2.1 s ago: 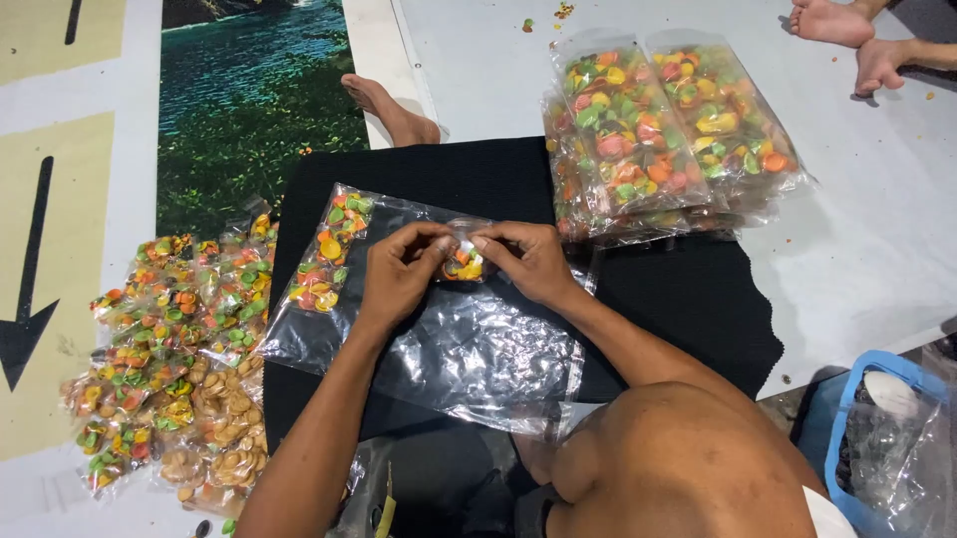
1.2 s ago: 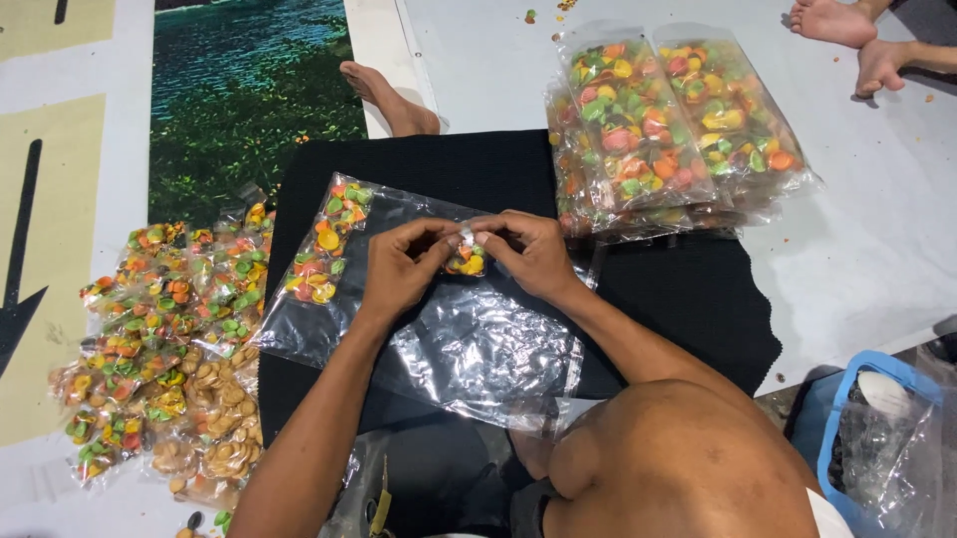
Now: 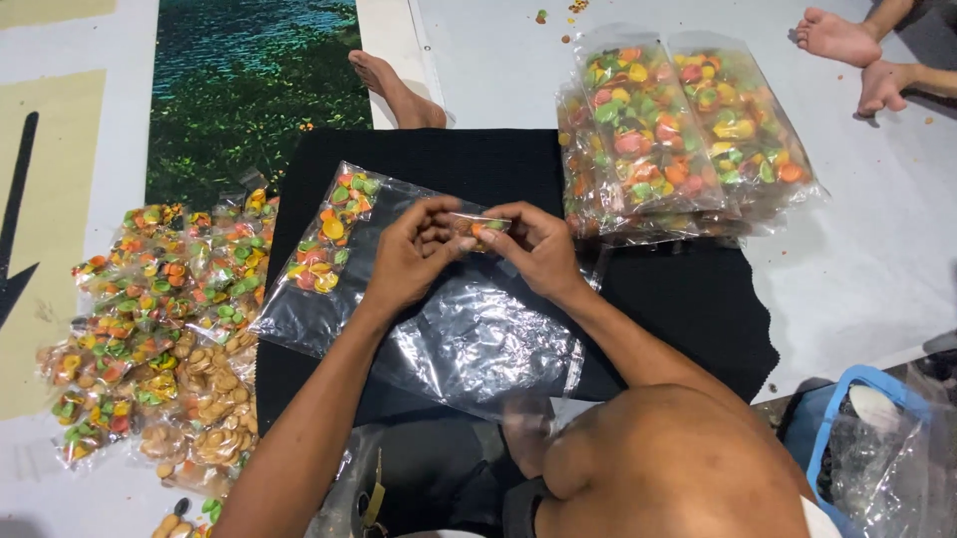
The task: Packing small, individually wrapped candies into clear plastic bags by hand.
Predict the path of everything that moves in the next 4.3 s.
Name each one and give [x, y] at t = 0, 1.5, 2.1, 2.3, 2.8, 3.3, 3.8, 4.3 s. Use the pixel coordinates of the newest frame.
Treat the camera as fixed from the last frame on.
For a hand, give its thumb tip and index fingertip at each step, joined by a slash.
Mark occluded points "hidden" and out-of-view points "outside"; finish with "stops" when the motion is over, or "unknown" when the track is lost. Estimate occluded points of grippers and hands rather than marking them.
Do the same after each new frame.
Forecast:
large clear plastic bag: [429, 296] [429, 296] [441, 283] [439, 289] [451, 284] [437, 277] [431, 276] [422, 276]
small candy packet, orange, green and brown: [481, 230] [471, 252] [637, 311] [629, 323] [608, 338] [600, 334] [593, 331] [587, 334]
left hand: [471, 241]/[457, 204] [464, 266]/[454, 210] [551, 377]/[533, 355] [546, 366]/[520, 354] [528, 352]/[526, 349] [551, 363]/[522, 349] [529, 345]/[514, 356] [531, 331]/[521, 345]
right hand: [484, 234]/[483, 214] [469, 260]/[465, 238] [657, 320]/[670, 298] [648, 328]/[648, 310] [640, 335]/[632, 321] [610, 322]/[607, 316] [601, 322]/[594, 316] [601, 318]/[599, 313]

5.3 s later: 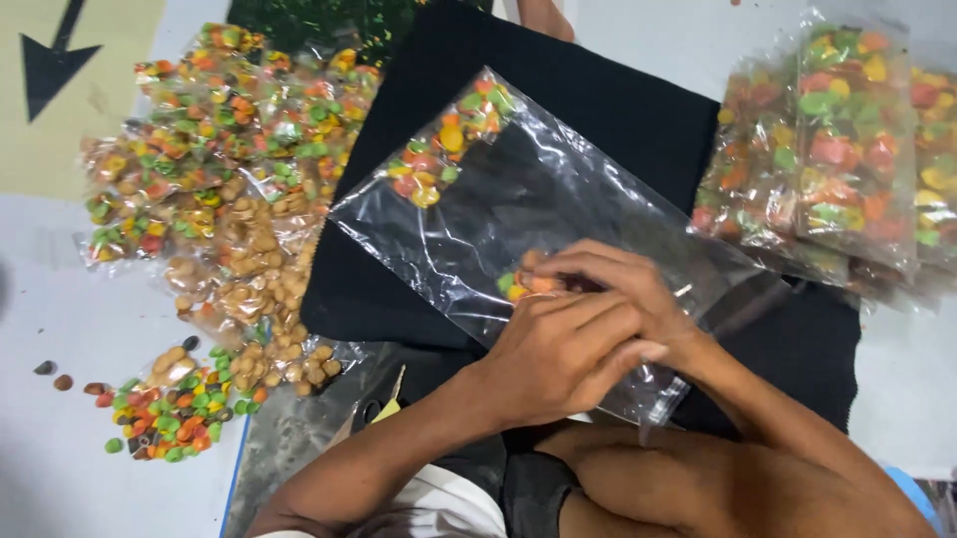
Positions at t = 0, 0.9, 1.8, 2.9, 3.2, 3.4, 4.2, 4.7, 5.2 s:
large clear plastic bag: [538, 247] [530, 265] [537, 264] [533, 254] [533, 254] [533, 254] [533, 254] [521, 254] [501, 247]
small candy packet, orange, green and brown: [529, 279] [391, 240] [349, 211] [364, 191] stops
small candy packet, yellow, green and orange: hidden hidden hidden hidden hidden hidden [198, 185] [419, 160] [603, 193]
left hand: [655, 342]/[639, 342] [654, 381]/[634, 376] [471, 229]/[450, 164] [181, 253]/[161, 240] [179, 234]/[134, 215] [196, 219]/[165, 188] [188, 192]/[186, 181] [419, 173]/[392, 134] [596, 207]/[604, 170]
right hand: [559, 307]/[537, 272] [444, 282]/[410, 261] [470, 277]/[444, 228] [653, 312]/[654, 281] [643, 305]/[641, 276] [636, 303]/[634, 272] [636, 299]/[634, 273] [612, 294]/[607, 266] [601, 223]/[628, 172]

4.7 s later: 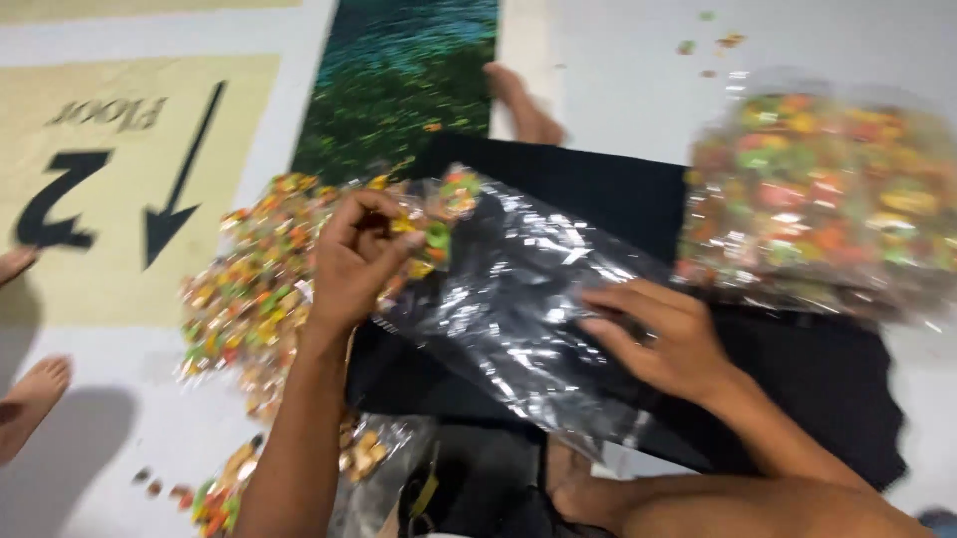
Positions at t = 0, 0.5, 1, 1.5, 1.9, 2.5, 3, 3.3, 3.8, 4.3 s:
large clear plastic bag: [516, 302] [510, 303] [510, 303] [510, 303] [510, 303] [511, 293] [499, 304] [494, 304] [501, 295] [512, 293]
small candy packet, yellow, green and orange: [419, 239] [579, 242] [575, 252] [580, 247] [578, 243] [675, 300] [736, 373] [721, 377] [738, 386] [672, 364]
left hand: [420, 248]/[397, 224] [575, 254]/[576, 223] [585, 273]/[588, 223] [582, 261]/[592, 218] [582, 260]/[592, 226] [581, 310]/[588, 256] [639, 397]/[615, 349] [622, 375]/[616, 357] [642, 362]/[622, 366] [668, 358]/[647, 356]
right hand: [591, 322]/[581, 299] [582, 266]/[598, 221] [586, 259]/[588, 237] [573, 278]/[575, 252] [588, 256]/[586, 237] [685, 312]/[691, 287] [755, 384]/[757, 363] [745, 390]/[744, 368] [761, 397]/[760, 372] [686, 371]/[688, 353]

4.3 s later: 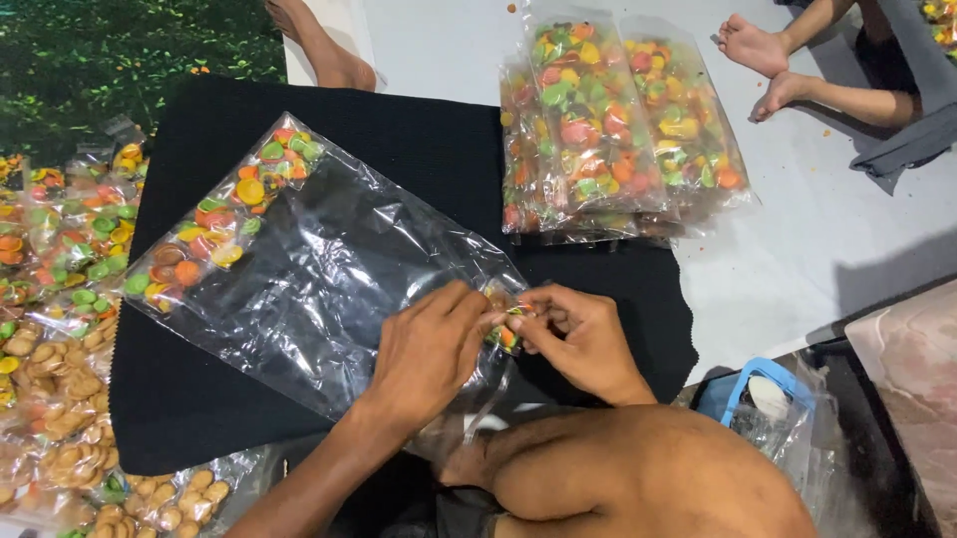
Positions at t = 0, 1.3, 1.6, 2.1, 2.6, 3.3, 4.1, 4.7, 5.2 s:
large clear plastic bag: [329, 284] [341, 298] [347, 296] [347, 299] [345, 298] [345, 298] [399, 270] [387, 266] [391, 254]
small candy packet, yellow, green and orange: [505, 321] [434, 286] [413, 270] [356, 232] [331, 204] [294, 168] [313, 145] [318, 145] [324, 137]
left hand: [501, 320]/[483, 321] [412, 438]/[453, 387] [406, 436]/[443, 376] [401, 440]/[440, 384] [409, 432]/[434, 381] [403, 432]/[433, 385] [359, 209]/[329, 140] [361, 200]/[329, 131] [364, 182]/[337, 124]
right hand: [518, 326]/[517, 307] [464, 358]/[444, 294] [447, 344]/[420, 276] [390, 323]/[353, 260] [358, 301]/[331, 236] [322, 267]/[301, 202] [356, 254]/[333, 197] [549, 322]/[538, 293] [397, 253]/[398, 243]

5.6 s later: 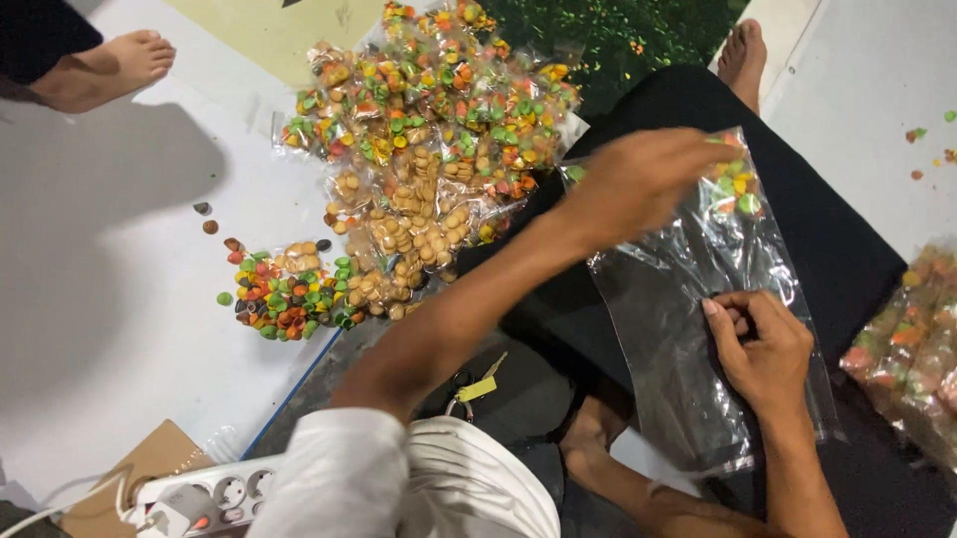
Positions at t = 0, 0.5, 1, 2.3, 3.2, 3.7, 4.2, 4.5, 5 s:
large clear plastic bag: [706, 306] [697, 298] [700, 297] [708, 306] [728, 323] stops
small candy packet, mostly yellow and green: hidden hidden hidden [592, 195] [748, 292] [747, 300] [759, 297] [759, 305] [764, 307]
left hand: [696, 173]/[732, 152] [352, 164]/[349, 158] [382, 164]/[353, 137] [575, 211]/[591, 176] [750, 289]/[752, 288] [748, 303]/[765, 285] [772, 278]/[782, 274] [771, 286]/[782, 283] [774, 279]/[778, 295]
right hand: [712, 306]/[719, 305] [706, 303]/[713, 304] [705, 304]/[711, 305] [714, 309]/[714, 311] [750, 305]/[760, 288] [788, 299]/[778, 295] [794, 296]/[787, 279] [781, 299]/[777, 289] [797, 296]/[791, 293]

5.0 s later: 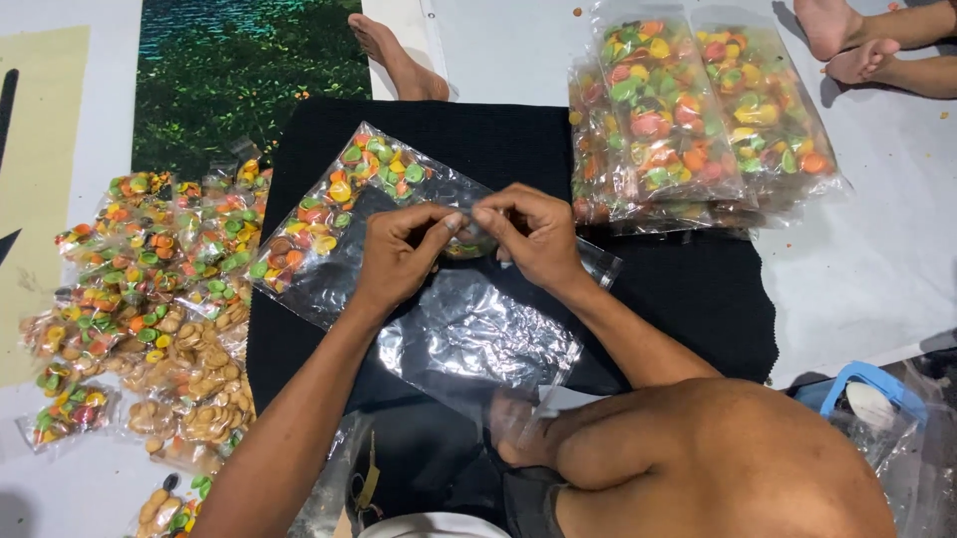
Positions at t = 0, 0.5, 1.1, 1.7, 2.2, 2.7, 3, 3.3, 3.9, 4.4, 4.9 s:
small candy packet, mostly yellow and green: [467, 236] [459, 233] [463, 228] [462, 202] [466, 200] [462, 214] [459, 216] [460, 222] [463, 220] [461, 210] [518, 256]
left hand: [453, 212]/[466, 221] [442, 201]/[450, 198] [454, 212]/[463, 207] [457, 213]/[449, 219] [467, 228]/[448, 224] [471, 229]/[464, 196] [458, 220]/[459, 197] [461, 221]/[457, 201] [431, 197]/[439, 181] [468, 221]/[457, 190] [412, 260]/[396, 232]
right hand: [478, 211]/[476, 211] [494, 200]/[497, 190] [477, 213]/[472, 212] [473, 228]/[474, 225] [470, 223]/[483, 218] [469, 224]/[469, 201] [468, 236]/[466, 203] [465, 243]/[467, 213] [479, 220]/[469, 208] [474, 225]/[480, 171] [544, 258]/[536, 235]

